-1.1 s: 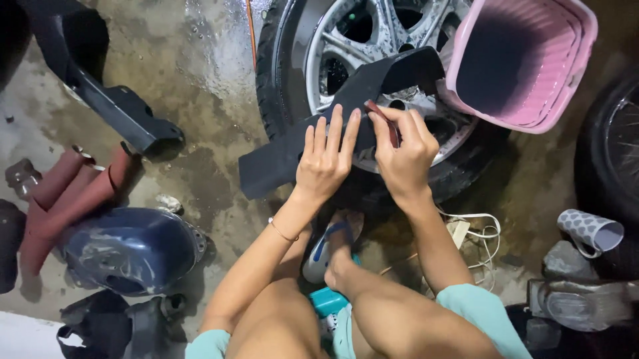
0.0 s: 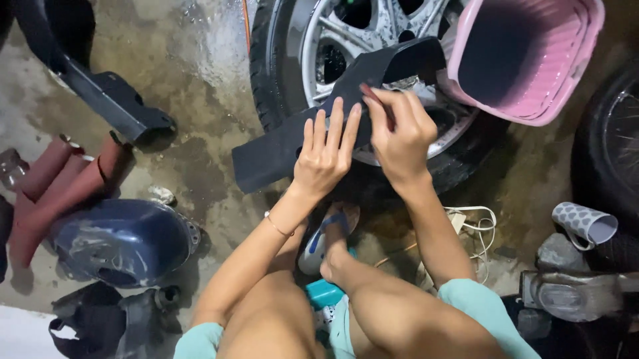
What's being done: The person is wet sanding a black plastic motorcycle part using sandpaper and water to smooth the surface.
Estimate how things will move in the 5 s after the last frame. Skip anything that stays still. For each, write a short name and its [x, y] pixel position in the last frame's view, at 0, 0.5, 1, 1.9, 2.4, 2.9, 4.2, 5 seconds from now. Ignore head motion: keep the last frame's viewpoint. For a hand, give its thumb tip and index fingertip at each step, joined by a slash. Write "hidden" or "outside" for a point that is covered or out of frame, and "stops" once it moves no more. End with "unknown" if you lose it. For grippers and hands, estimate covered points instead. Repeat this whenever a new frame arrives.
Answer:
small folded red sandpaper: [379, 104] [377, 106] [378, 110] [538, 56] [490, 66] [483, 53] [525, 61] [352, 133]
left hand: [342, 129]/[361, 102] [336, 130]/[359, 104] [333, 125]/[357, 100] [336, 146]/[315, 98] [306, 143]/[308, 105] [304, 145]/[307, 107] [310, 154]/[312, 118] [300, 147]/[312, 112]
right hand: [363, 94]/[367, 91] [362, 95]/[367, 92] [367, 104]/[371, 96] [534, 72]/[544, 62] [520, 80]/[522, 68] [491, 69]/[495, 59] [512, 62]/[537, 57] [350, 147]/[340, 126]

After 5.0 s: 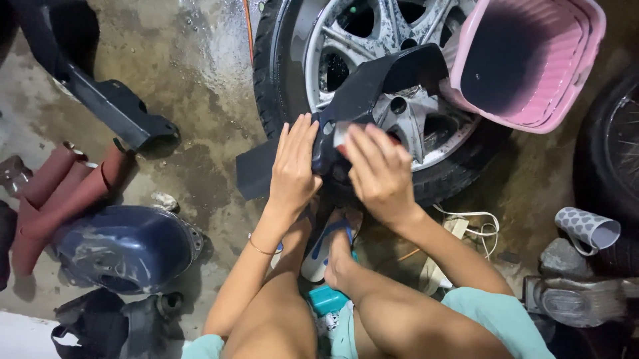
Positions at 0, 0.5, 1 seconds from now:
small folded red sandpaper: [357, 142] [354, 151] [359, 160]
left hand: [304, 153]/[316, 119] [307, 157]/[320, 121] [239, 129]/[232, 129]
right hand: [355, 155]/[345, 135] [348, 165]/[339, 146] [356, 175]/[346, 155]

